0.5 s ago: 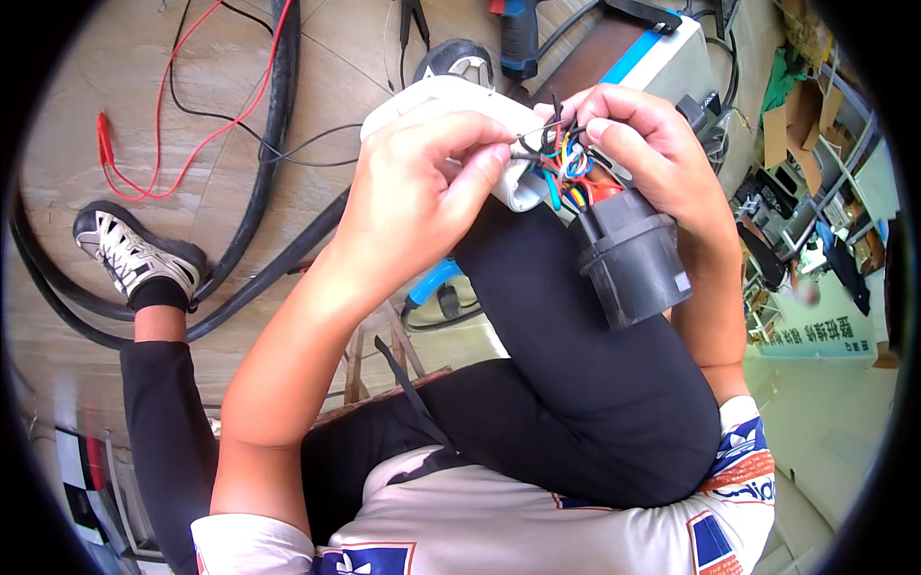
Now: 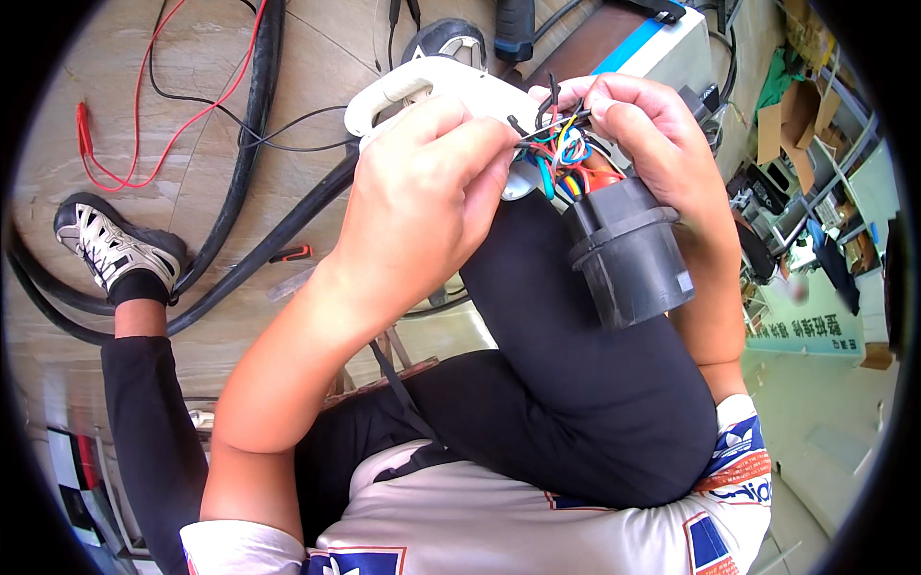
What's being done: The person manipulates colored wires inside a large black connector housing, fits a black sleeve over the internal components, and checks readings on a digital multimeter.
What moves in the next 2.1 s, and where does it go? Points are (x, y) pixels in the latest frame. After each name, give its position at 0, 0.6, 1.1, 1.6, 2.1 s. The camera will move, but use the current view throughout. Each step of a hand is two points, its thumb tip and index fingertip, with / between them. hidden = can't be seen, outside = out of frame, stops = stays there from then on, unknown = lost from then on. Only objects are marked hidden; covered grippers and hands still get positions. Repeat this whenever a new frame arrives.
left hand: (496, 152)/(507, 139) (508, 158)/(516, 145) (516, 135)/(520, 127) (516, 130)/(522, 116) (492, 131)/(494, 117)
right hand: (594, 95)/(557, 104) (594, 96)/(555, 106) (596, 101)/(564, 112) (599, 110)/(576, 124) (587, 118)/(568, 121)

